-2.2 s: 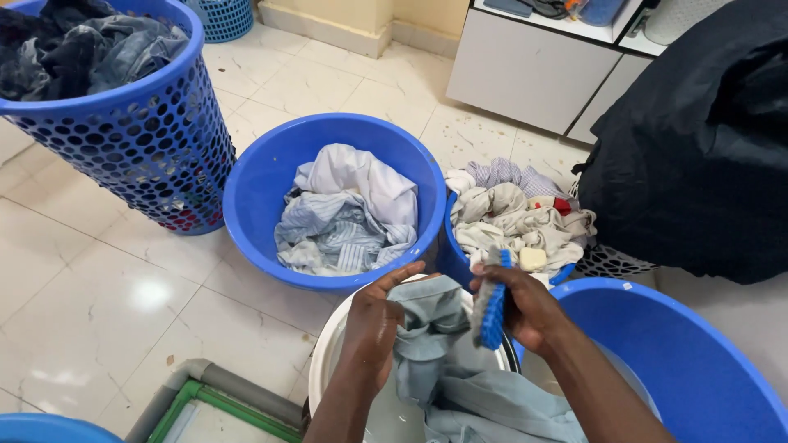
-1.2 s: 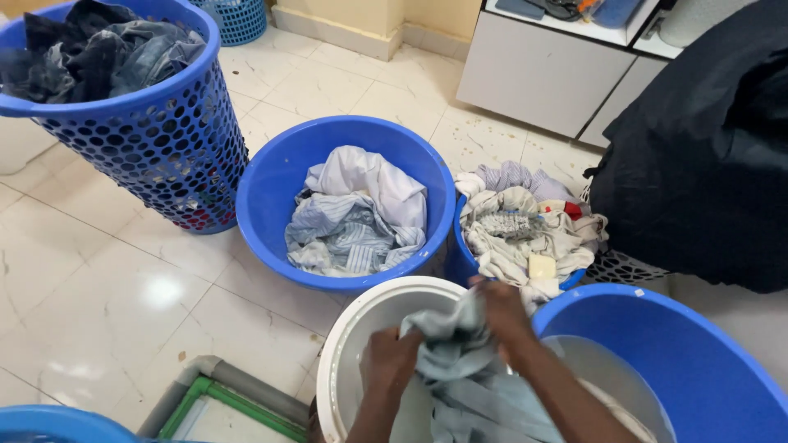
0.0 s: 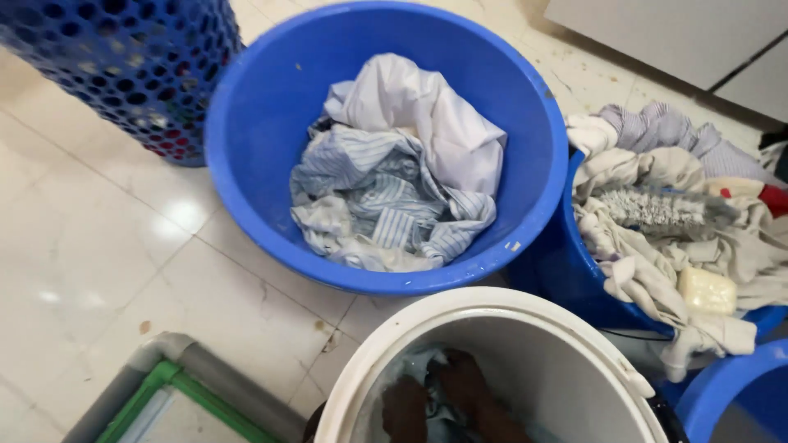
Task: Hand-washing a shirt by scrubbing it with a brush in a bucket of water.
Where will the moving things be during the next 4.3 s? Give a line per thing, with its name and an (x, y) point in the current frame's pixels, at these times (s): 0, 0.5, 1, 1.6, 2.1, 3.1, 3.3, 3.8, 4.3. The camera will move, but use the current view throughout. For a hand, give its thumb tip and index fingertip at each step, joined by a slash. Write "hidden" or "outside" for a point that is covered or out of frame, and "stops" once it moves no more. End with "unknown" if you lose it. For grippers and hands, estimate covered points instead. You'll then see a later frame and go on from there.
gray-blue shirt: (433, 394) (471, 408) (470, 398) (536, 429) (477, 398) (542, 429) (470, 417) (473, 388) (544, 428)
left hand: (414, 371)/(408, 377) (414, 381)/(413, 378) (430, 309)/(432, 330) (446, 352)/(453, 363) (458, 312)/(434, 321) (449, 329)/(446, 341) (440, 339)/(433, 341) (441, 298)/(439, 316) (438, 329)/(453, 341)
right hand: (433, 369)/(431, 368) (491, 367)/(502, 367) (474, 310)/(476, 315) (440, 329)/(440, 372) (486, 330)/(493, 344) (447, 317)/(446, 339) (452, 312)/(462, 325) (494, 337)/(489, 325) (457, 321)/(459, 361)

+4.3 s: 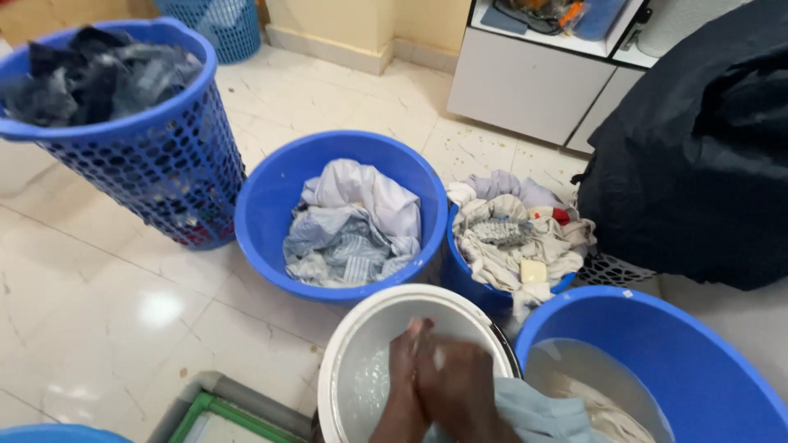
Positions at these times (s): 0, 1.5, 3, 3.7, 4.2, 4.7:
gray-blue shirt: (529, 412) (469, 373) (460, 361) (529, 414) (462, 397) (459, 360)
left hand: (426, 322)/(442, 333) (443, 301)/(438, 331) (388, 331)/(416, 313) (442, 325)/(449, 338) (446, 324)/(457, 334) (422, 305)/(425, 289)
right hand: (442, 314)/(447, 353) (496, 284)/(487, 291) (499, 289)/(505, 261) (433, 315)/(435, 348) (458, 276)/(473, 321) (462, 289)/(463, 290)

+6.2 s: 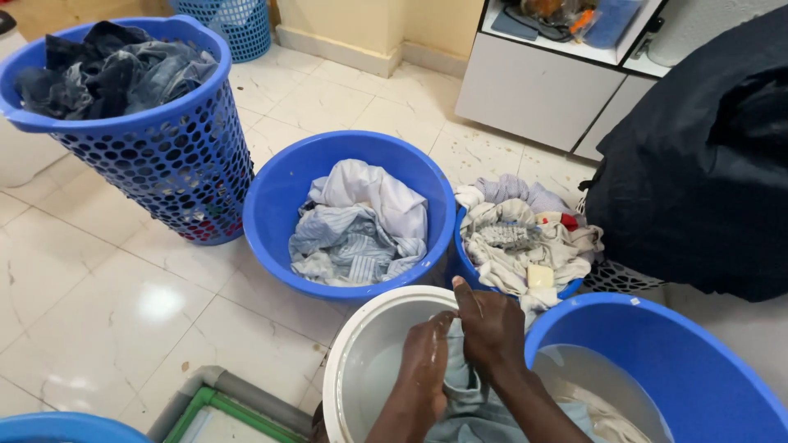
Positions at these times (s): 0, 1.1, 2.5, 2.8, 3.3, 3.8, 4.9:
gray-blue shirt: (468, 400) (531, 412) (464, 381) (454, 381) (457, 353) (523, 414) (456, 436)
left hand: (452, 289)/(466, 304) (419, 280)/(435, 298) (407, 317)/(398, 316) (398, 303)/(393, 306) (389, 298)/(397, 303) (439, 331)/(452, 331) (413, 357)/(399, 369)
right hand: (437, 305)/(454, 331) (434, 317)/(439, 333) (461, 308)/(460, 301) (449, 329)/(456, 325) (484, 273)/(497, 263) (433, 315)/(445, 346) (452, 420)/(442, 409)

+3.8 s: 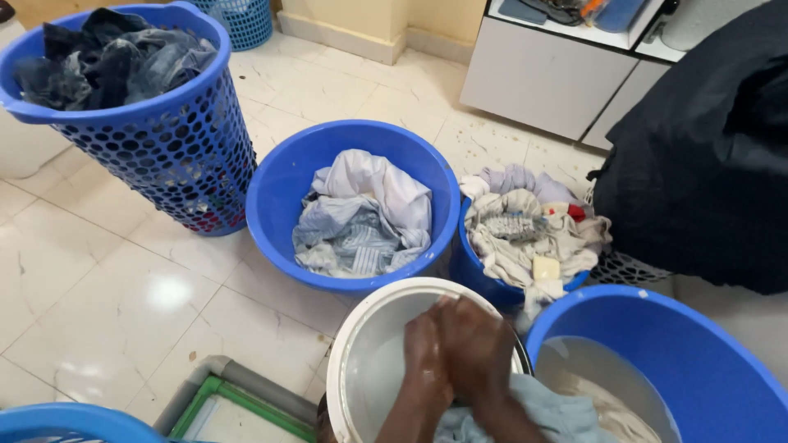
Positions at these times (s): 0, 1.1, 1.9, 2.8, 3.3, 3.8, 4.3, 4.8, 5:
gray-blue shirt: (536, 409) (466, 429) (469, 414) (436, 411) (451, 423) (435, 413) (431, 398) (454, 404) (458, 419)
left hand: (450, 324)/(463, 324) (423, 348)/(409, 361) (407, 373)/(413, 379) (407, 370)/(417, 385) (413, 381)/(410, 375) (402, 372)/(395, 366) (428, 372)/(431, 387) (439, 399)/(434, 396) (421, 374)/(432, 384)
right hand: (445, 307)/(456, 339) (462, 413)/(451, 401) (442, 394)/(431, 385) (419, 396)/(422, 386) (420, 389)/(409, 378) (449, 403)/(447, 387) (437, 414)/(437, 416) (437, 370)/(441, 358) (437, 392)/(436, 379)

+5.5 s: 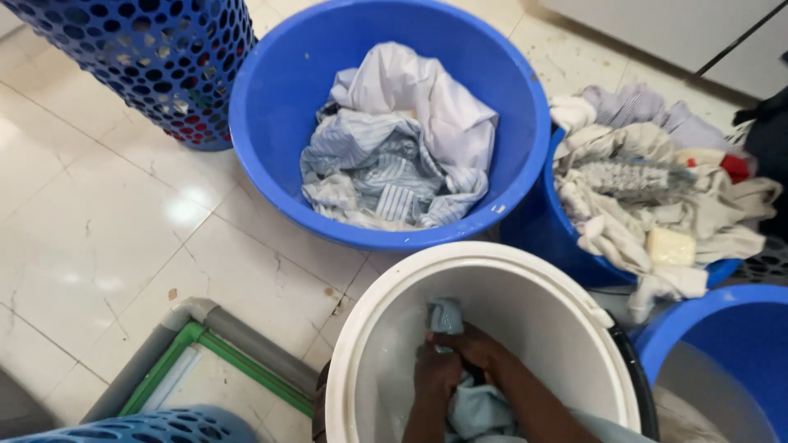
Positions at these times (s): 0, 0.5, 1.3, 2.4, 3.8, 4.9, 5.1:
gray-blue shirt: (474, 404) (448, 381) outside outside outside outside outside
left hand: (451, 356)/(429, 343) (412, 348)/(416, 359) (495, 310)/(525, 332) outside/(591, 410) (569, 408)/(556, 377) (617, 423)/(592, 399) (562, 361)/(520, 343)
right hand: (429, 333)/(436, 330) (430, 346)/(442, 342) (510, 347)/(539, 372) (537, 323)/(536, 319) (511, 360)/(550, 367) (524, 327)/(583, 333) (543, 293)/(582, 295)

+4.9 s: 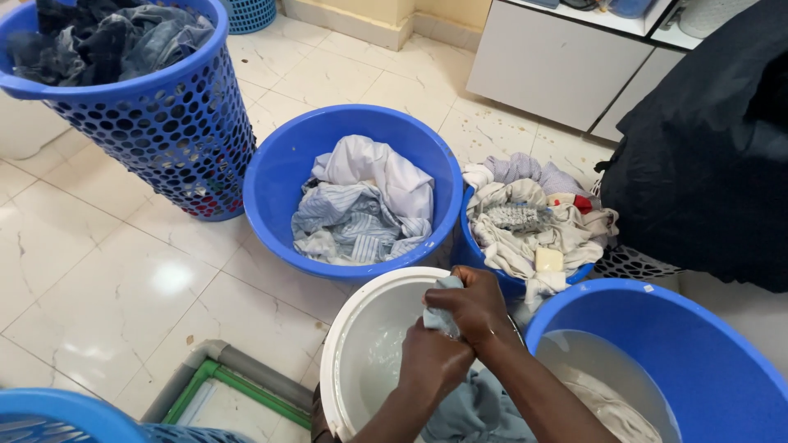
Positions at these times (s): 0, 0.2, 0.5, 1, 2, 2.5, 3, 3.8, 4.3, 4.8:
gray-blue shirt: (470, 400) (463, 396) (500, 374) (453, 371) (478, 338) (480, 316) (435, 318) (462, 315) (480, 304) (462, 288)
left hand: (472, 345)/(467, 340) (452, 323)/(436, 321) (419, 302)/(420, 298) (436, 300)/(428, 295) (485, 345)/(492, 354) (482, 343)/(465, 329) (429, 282)/(423, 267) (470, 276)/(475, 303) (515, 373)/(489, 335) (483, 347)/(461, 314)
right hand: (423, 302)/(449, 299) (427, 280)/(448, 280) (433, 320)/(442, 287) (430, 324)/(430, 308) (468, 288)/(463, 281) (436, 283)/(446, 280) (409, 388)/(455, 289) (475, 374)/(456, 348) (482, 340)/(468, 311) (470, 315)/(449, 310)

